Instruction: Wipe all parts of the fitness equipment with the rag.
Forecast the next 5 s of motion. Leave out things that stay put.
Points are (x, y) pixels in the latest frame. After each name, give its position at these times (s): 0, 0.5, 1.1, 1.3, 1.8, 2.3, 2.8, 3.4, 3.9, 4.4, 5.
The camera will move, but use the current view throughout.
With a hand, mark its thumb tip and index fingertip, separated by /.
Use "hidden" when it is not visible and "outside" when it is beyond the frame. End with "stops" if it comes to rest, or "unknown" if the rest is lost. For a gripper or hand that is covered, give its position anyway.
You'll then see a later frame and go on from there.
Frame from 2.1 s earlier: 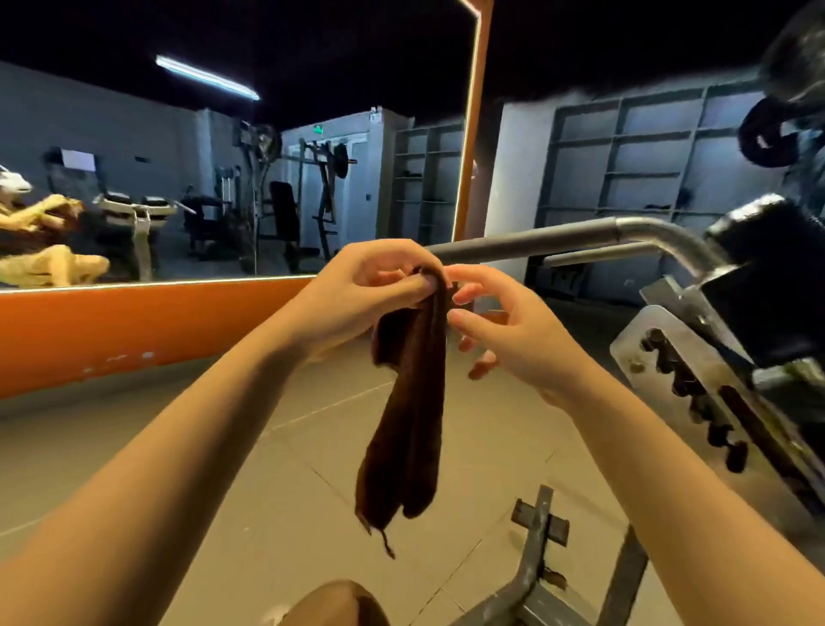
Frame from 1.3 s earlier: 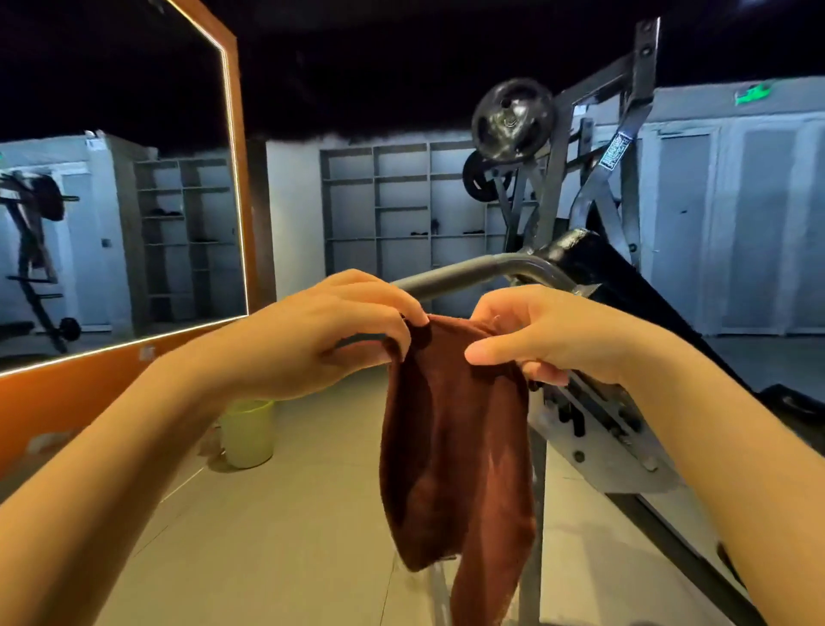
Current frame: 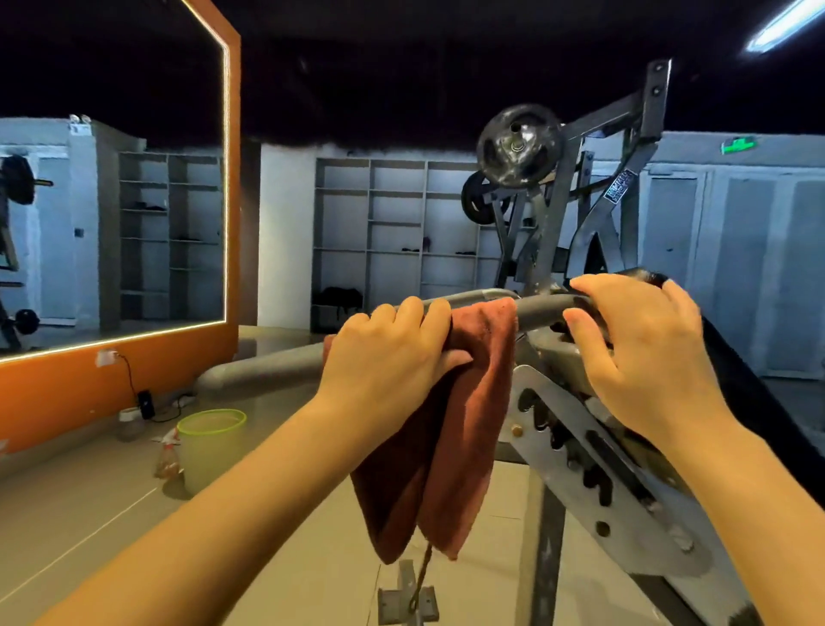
reddish-brown rag: (445, 419) (557, 418) (545, 430) (559, 434) (428, 442) (291, 467) (245, 490) outside outside outside outside
left hand: (464, 346)/(423, 325) (578, 332)/(575, 289) (601, 334)/(618, 291) (602, 347)/(631, 310) (447, 367)/(428, 301) (317, 393)/(288, 351) (238, 430)/(199, 380) (446, 618)/(444, 561) outside (464, 577)/(473, 577) (463, 607)/(481, 611)
right hand: (573, 310)/(569, 290) (648, 372)/(662, 328) (679, 370)/(714, 318) (672, 373)/(709, 316) (638, 380)/(675, 320) (414, 424)/(424, 378) (367, 498)/(380, 438) (450, 585)/(446, 553) (537, 614)/(531, 594) outside outside

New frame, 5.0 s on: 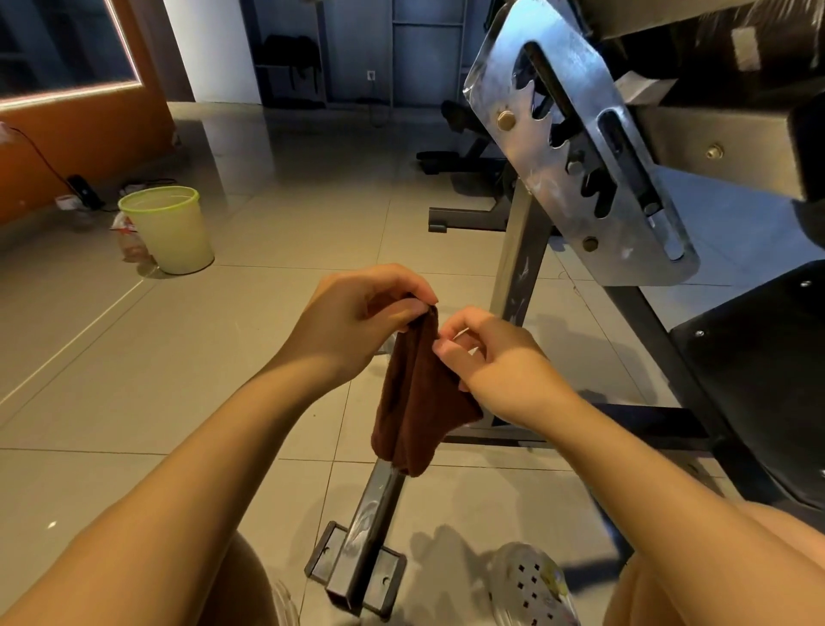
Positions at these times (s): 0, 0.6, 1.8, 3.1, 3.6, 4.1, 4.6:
reddish-brown rag: (419, 394) (410, 413) (417, 397) (529, 186) (523, 187) (548, 192) (542, 222)
left hand: (422, 301)/(443, 298) (434, 333)/(441, 327) (392, 337)/(380, 330) (518, 146)/(558, 87) (468, 162)/(500, 136) (474, 170)/(508, 123) (477, 178)/(512, 128)
right hand: (428, 337)/(431, 337) (435, 373)/(423, 345) (480, 344)/(476, 349) (525, 158)/(556, 89) (510, 208)/(549, 171) (506, 188)/(540, 165) (503, 208)/(537, 180)

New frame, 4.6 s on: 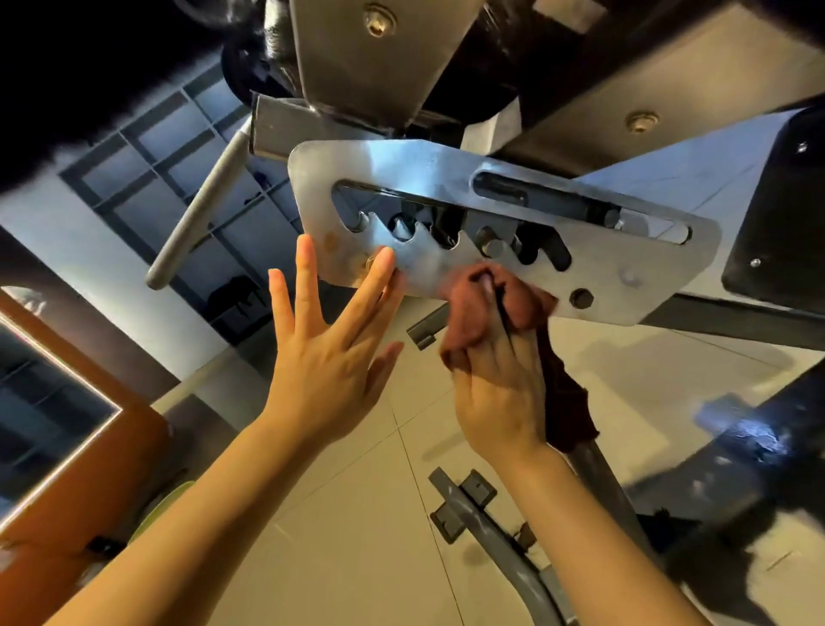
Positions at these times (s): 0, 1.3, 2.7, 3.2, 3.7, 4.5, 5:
reddish-brown rag: (509, 323) (553, 362) (571, 407) (579, 414) (621, 477) (628, 483) (677, 465)
left hand: (399, 336)/(393, 264) (399, 332)/(399, 261) (512, 404)/(512, 347) unknown
right hand: (454, 339)/(465, 286) (494, 380)/(512, 324) (545, 401)/(565, 387) (528, 407)/(563, 374) (600, 484)/(596, 482) (622, 490)/(605, 497) (681, 433)/(646, 415)

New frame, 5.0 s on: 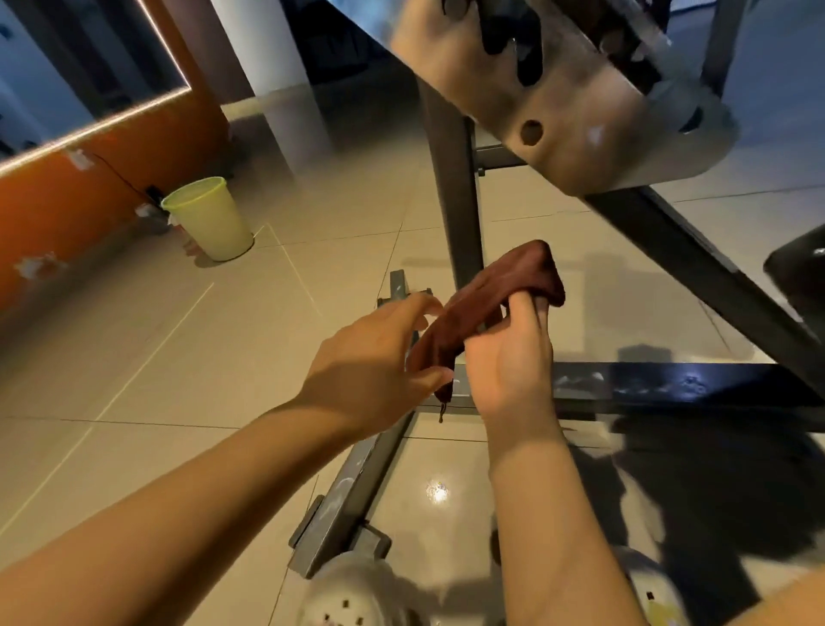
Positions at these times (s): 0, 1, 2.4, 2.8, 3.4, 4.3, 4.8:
reddish-brown rag: (483, 299) (482, 278) (491, 242) (485, 208) (486, 219) (489, 270) (490, 346)
left hand: (460, 361)/(449, 294) (432, 275)/(433, 221) (434, 222)/(435, 184) (460, 243)/(453, 210) (454, 251)/(450, 217) (445, 355)/(433, 328) (444, 378)/(440, 355)
right hand: (510, 285)/(506, 266) (466, 268)/(464, 280) (468, 247)/(481, 217) (454, 213)/(474, 190) (453, 232)/(475, 200) (455, 283)/(478, 256) (460, 350)/(473, 333)

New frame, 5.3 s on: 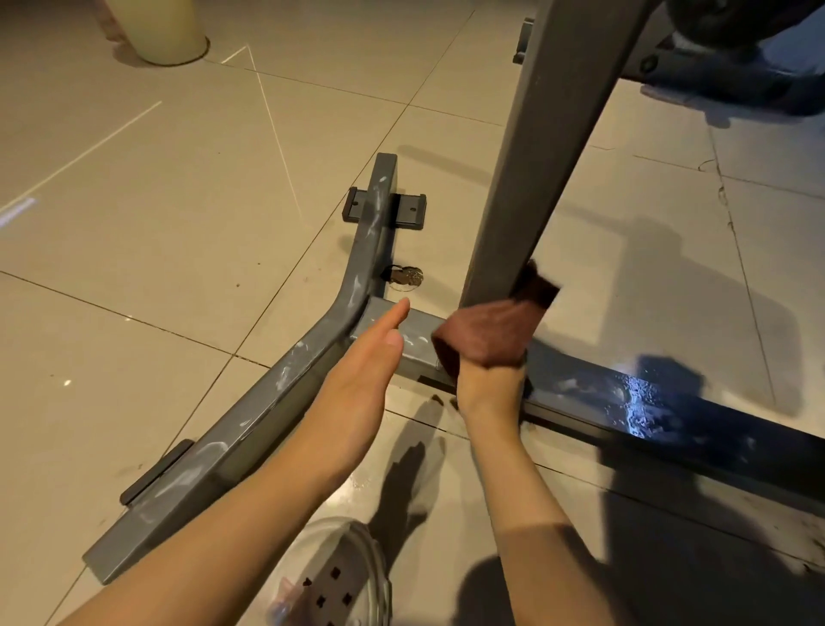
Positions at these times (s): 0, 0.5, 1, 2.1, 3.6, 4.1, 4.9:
reddish-brown rag: (492, 329) (550, 165) (573, 88) (475, 367) (608, 350) (602, 402) (620, 418)
left hand: (409, 325)/(416, 289) (423, 255)/(419, 218) (430, 282)/(438, 214) (435, 298)/(443, 263) (534, 431)/(518, 373) (512, 457)/(502, 401) (505, 488)/(500, 429)
right hand: (464, 334)/(476, 323) (512, 161)/(542, 106) (511, 64)/outside (466, 346)/(483, 323) (689, 331)/(632, 325) (513, 410)/(527, 357) (644, 449)/(617, 408)

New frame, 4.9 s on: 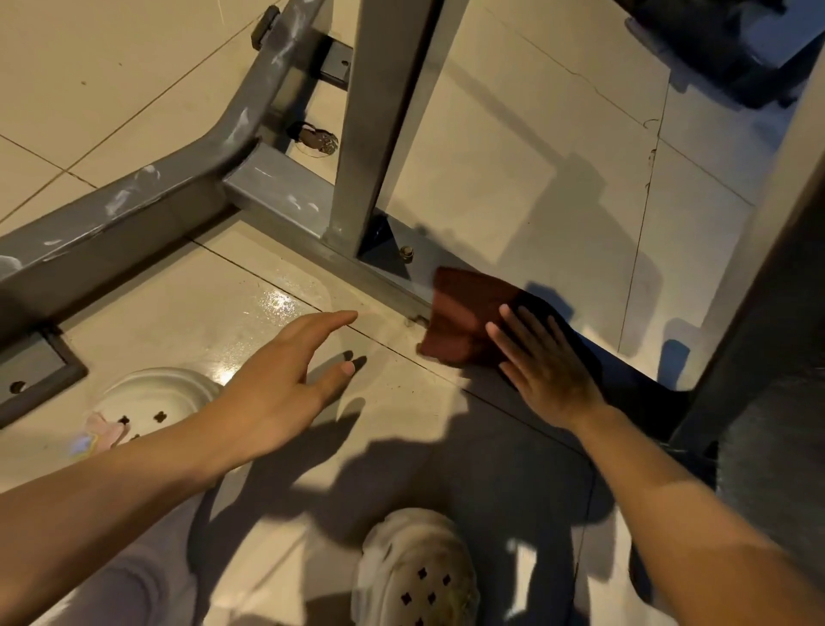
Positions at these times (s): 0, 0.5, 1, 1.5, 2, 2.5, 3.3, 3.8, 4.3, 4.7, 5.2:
reddish-brown rag: (490, 325) (463, 293) (585, 367) (451, 287) (553, 348) (477, 301) (468, 300) (437, 269) (430, 276) (459, 291) (444, 284)
left hand: (353, 357)/(363, 303) (377, 356)/(384, 304) (368, 354)/(371, 301) (390, 251)/(330, 140) (371, 267)/(340, 140) (369, 266)/(345, 138) (360, 271)/(340, 143) (351, 270)/(342, 143) (356, 271)/(344, 144) (369, 266)/(341, 140) (356, 273)/(343, 143)
right hand: (501, 355)/(491, 317) (413, 278)/(441, 240) (547, 382)/(579, 334) (396, 296)/(426, 243) (504, 348)/(534, 311) (452, 326)/(470, 290) (439, 318)/(464, 281) (407, 248)/(397, 246) (362, 274)/(379, 234) (443, 287)/(450, 274) (402, 288)/(424, 260)

